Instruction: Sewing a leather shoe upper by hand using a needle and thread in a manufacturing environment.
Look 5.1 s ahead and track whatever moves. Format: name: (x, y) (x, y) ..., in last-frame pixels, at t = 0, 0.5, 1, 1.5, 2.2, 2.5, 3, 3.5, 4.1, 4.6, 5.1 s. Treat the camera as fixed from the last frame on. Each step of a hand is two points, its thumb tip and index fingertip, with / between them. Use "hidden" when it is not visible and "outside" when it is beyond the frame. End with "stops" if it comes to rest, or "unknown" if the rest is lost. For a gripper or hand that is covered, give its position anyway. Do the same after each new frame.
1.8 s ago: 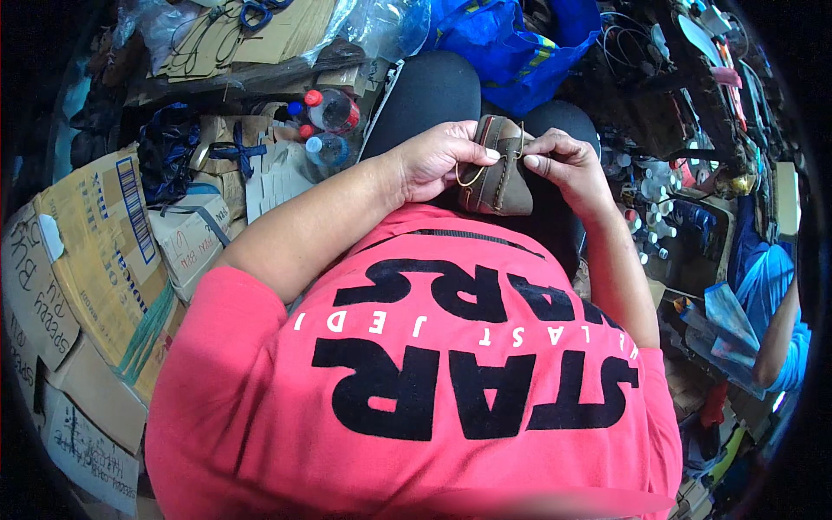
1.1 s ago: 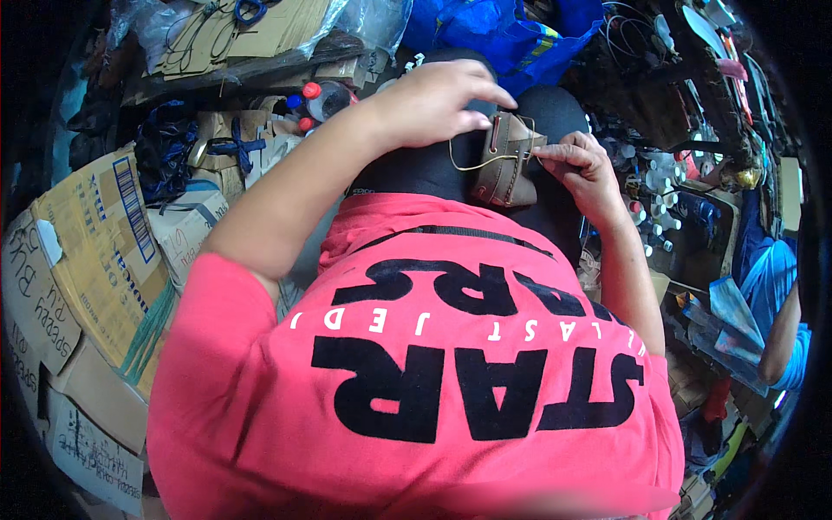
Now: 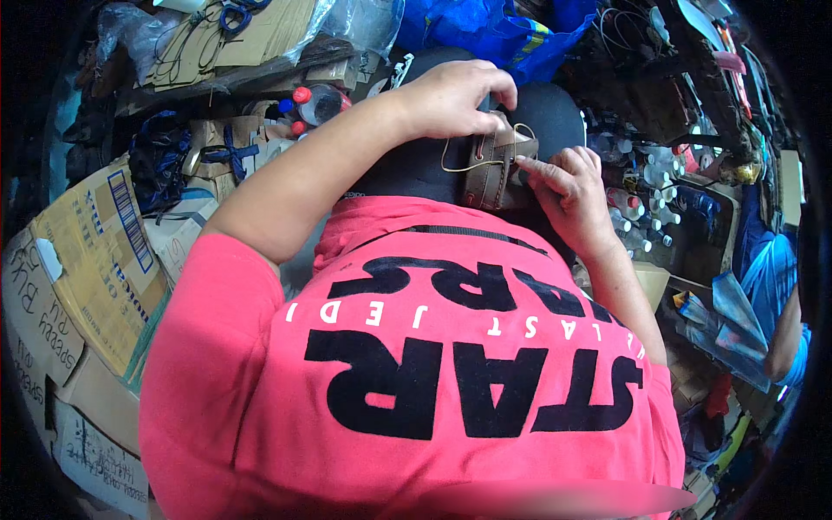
tan thread with needles: (468, 168) (476, 169) (480, 169) (482, 176) (478, 163) (480, 162) (483, 160) (481, 157) (485, 160) (487, 163) (495, 155)
left hand: (490, 133)/(505, 115) (473, 153)/(485, 145) (475, 151)/(486, 145) (480, 162)/(488, 156) (473, 149)/(483, 147) (478, 148)/(486, 144) (472, 159)/(483, 149) (473, 153)/(476, 142) (478, 152)/(477, 141) (467, 147)/(468, 144) (476, 149)/(478, 135)
right hand: (534, 182)/(522, 165) (541, 169)/(523, 158) (539, 160)/(523, 152) (537, 166)/(521, 154) (535, 167)/(522, 152) (531, 167)/(521, 149) (531, 165)/(525, 146) (519, 158)/(514, 142) (503, 152)/(508, 149) (518, 156)/(529, 151) (539, 157)/(545, 155)

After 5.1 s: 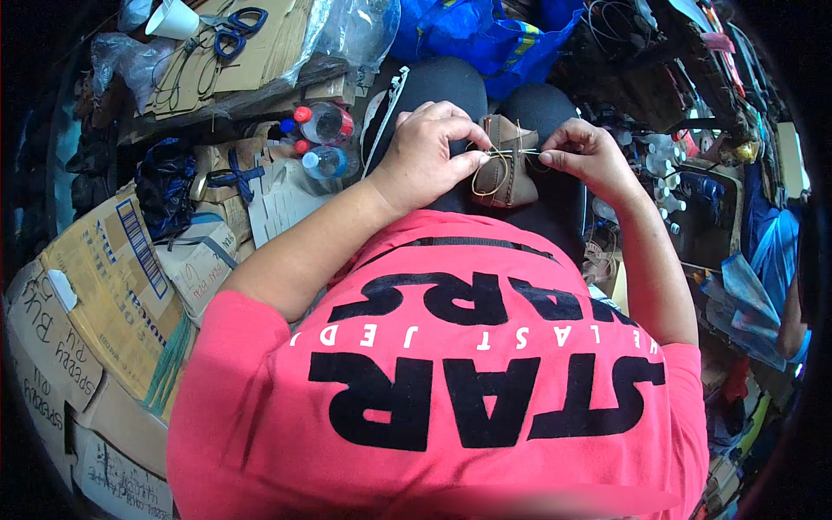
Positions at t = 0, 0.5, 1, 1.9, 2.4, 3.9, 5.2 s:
tan thread with needles: (498, 161) (494, 162) (494, 162) (489, 169) (502, 160) (503, 165) (524, 148)
left hand: (480, 157)/(481, 142) (480, 160)/(476, 152) (481, 162)/(477, 156) (473, 157)/(478, 156) (472, 158)/(484, 152) (450, 156)/(460, 155) (461, 122)/(471, 85)
right hand: (542, 159)/(548, 157) (532, 161)/(539, 157) (519, 161)/(531, 157) (530, 155)/(546, 158) (531, 134)/(524, 118) (566, 158)/(558, 155) (557, 145)/(547, 115)

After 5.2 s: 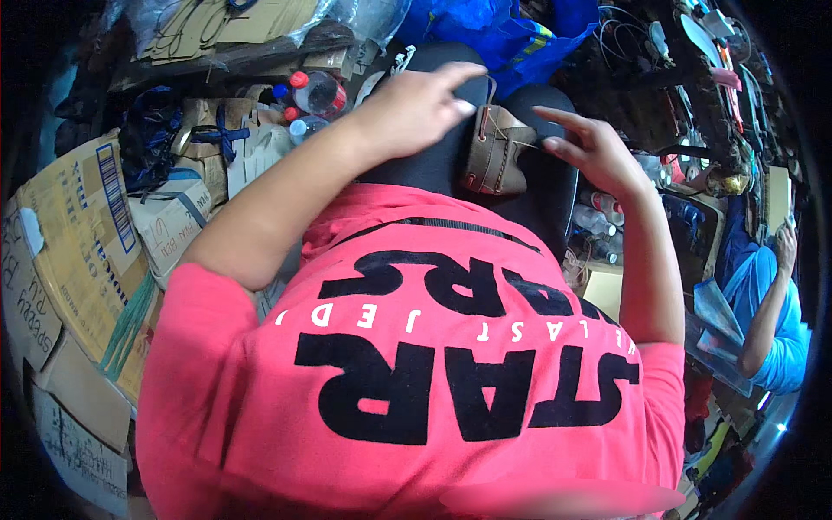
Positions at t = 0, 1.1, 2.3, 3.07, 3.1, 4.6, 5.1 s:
brown leather shoe upper: (497, 153) (501, 173) (501, 174) (497, 172) stops
tan thread with needles: (517, 143) (520, 171) (517, 161) (504, 165) (505, 165) (498, 147) (498, 149)
left hand: (461, 106)/(477, 72) (490, 154)/(525, 134) (491, 153)/(524, 132) (500, 165)/(504, 165) (499, 164)/(503, 164) (472, 140)/(487, 135) (480, 142)/(489, 139)
right hand: (551, 144)/(546, 114) (548, 196)/(547, 184) (545, 186)/(541, 177) (531, 177)/(528, 167) (529, 175)/(527, 164) (534, 154)/(519, 145) (530, 153)/(517, 145)

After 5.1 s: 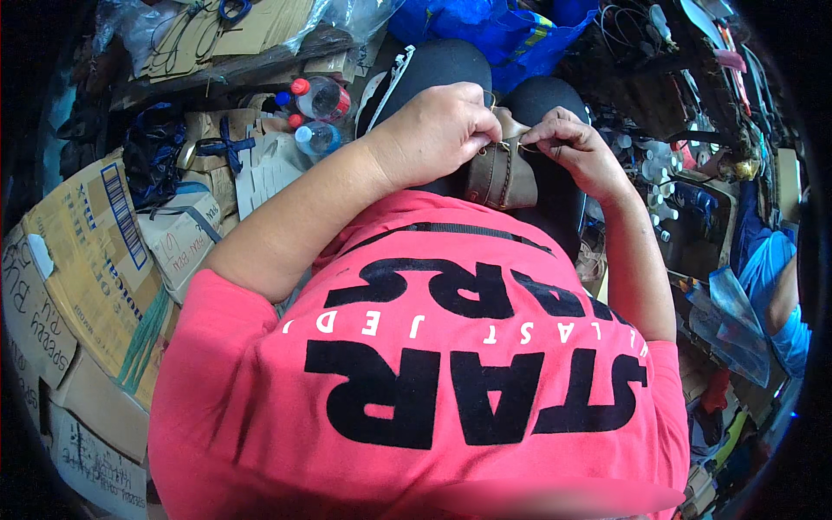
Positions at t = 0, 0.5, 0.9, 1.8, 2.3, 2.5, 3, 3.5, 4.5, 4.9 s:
tan thread with needles: (504, 146) (507, 145) (491, 138) (494, 136) (508, 147) (498, 145) (491, 137) (499, 138) (531, 145) (509, 140)
left hand: (485, 140)/(494, 136) (487, 154)/(496, 148) (467, 140)/(478, 135) (463, 136)/(476, 132) (475, 147)/(486, 144) (472, 142)/(485, 140) (465, 142)/(478, 141) (472, 143)/(486, 141) (475, 141)/(489, 138) (479, 143)/(492, 140)
right hand: (537, 148)/(524, 140) (533, 158)/(518, 143) (529, 157)/(517, 142) (538, 148)/(523, 139) (535, 154)/(522, 142) (532, 154)/(519, 142) (537, 156)/(520, 144) (535, 157)/(524, 141) (590, 150)/(583, 123) (541, 151)/(548, 145)

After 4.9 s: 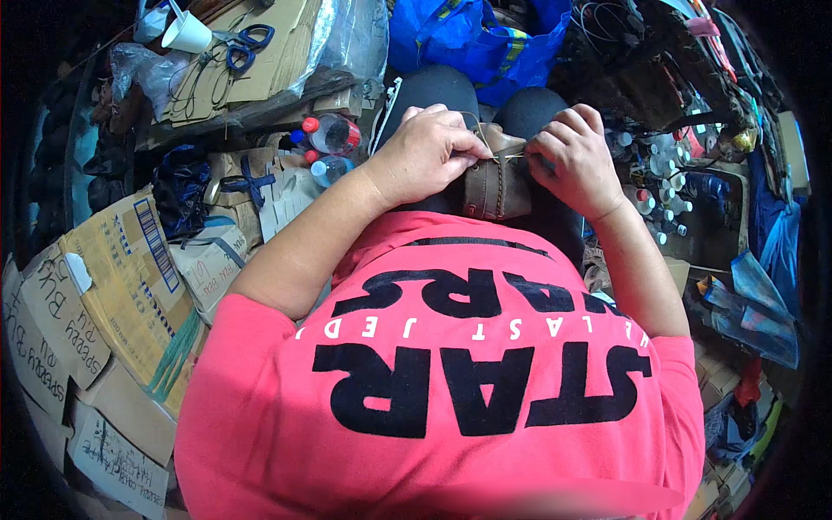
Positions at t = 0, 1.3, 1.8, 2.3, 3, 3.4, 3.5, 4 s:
tan thread with needles: (501, 155) (507, 155) (504, 150) (486, 142) (487, 148) (490, 150) (489, 151) (485, 144)
left hand: (472, 161)/(483, 157) (488, 156)/(498, 154) (476, 159)/(495, 154) (463, 160)/(471, 149) (468, 164)/(468, 153) (460, 166)/(451, 161) (461, 164)/(453, 161) (467, 159)/(456, 157)
right hand: (533, 161)/(539, 154) (529, 153)/(529, 148) (541, 163)/(532, 150) (516, 162)/(507, 149) (519, 165)/(514, 156) (530, 162)/(521, 148) (526, 162)/(516, 148) (512, 156)/(504, 144)

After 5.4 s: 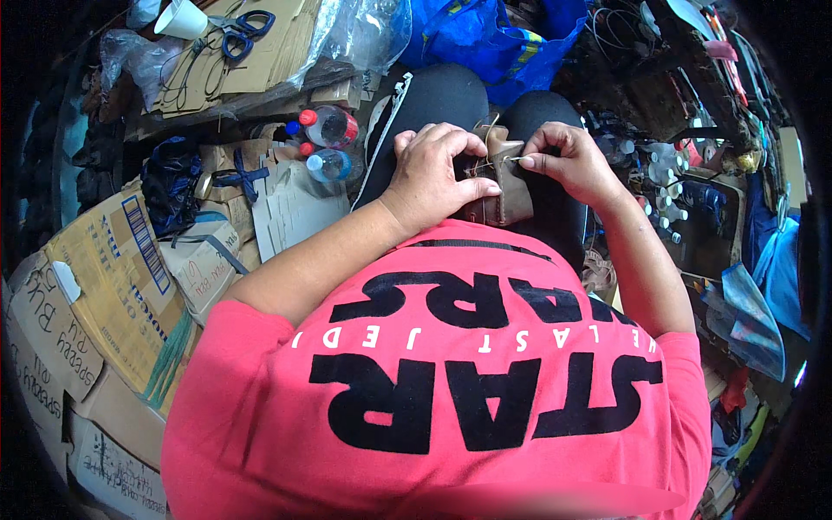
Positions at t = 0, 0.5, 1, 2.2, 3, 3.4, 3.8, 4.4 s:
brown leather shoe upper: (499, 179) (498, 182) (497, 180) (500, 180) (502, 177) (502, 191) (500, 189) (507, 195)
tan thread with needles: (498, 159) (495, 157) (494, 159) (496, 156) (520, 163) (496, 142) (517, 179) (517, 194)
left hand: (492, 193)/(478, 154) (491, 192)/(476, 156) (470, 175)/(464, 163) (483, 168)/(477, 161) (465, 171)/(469, 168) (473, 176)/(483, 170) (471, 178)/(482, 175) (490, 175)/(491, 168)
right hand: (521, 163)/(529, 160) (507, 168)/(516, 165) (515, 169)/(521, 166) (513, 163)/(523, 157) (537, 162)/(547, 164) (532, 173)/(525, 169) (544, 177)/(542, 174) (531, 175)/(531, 167)

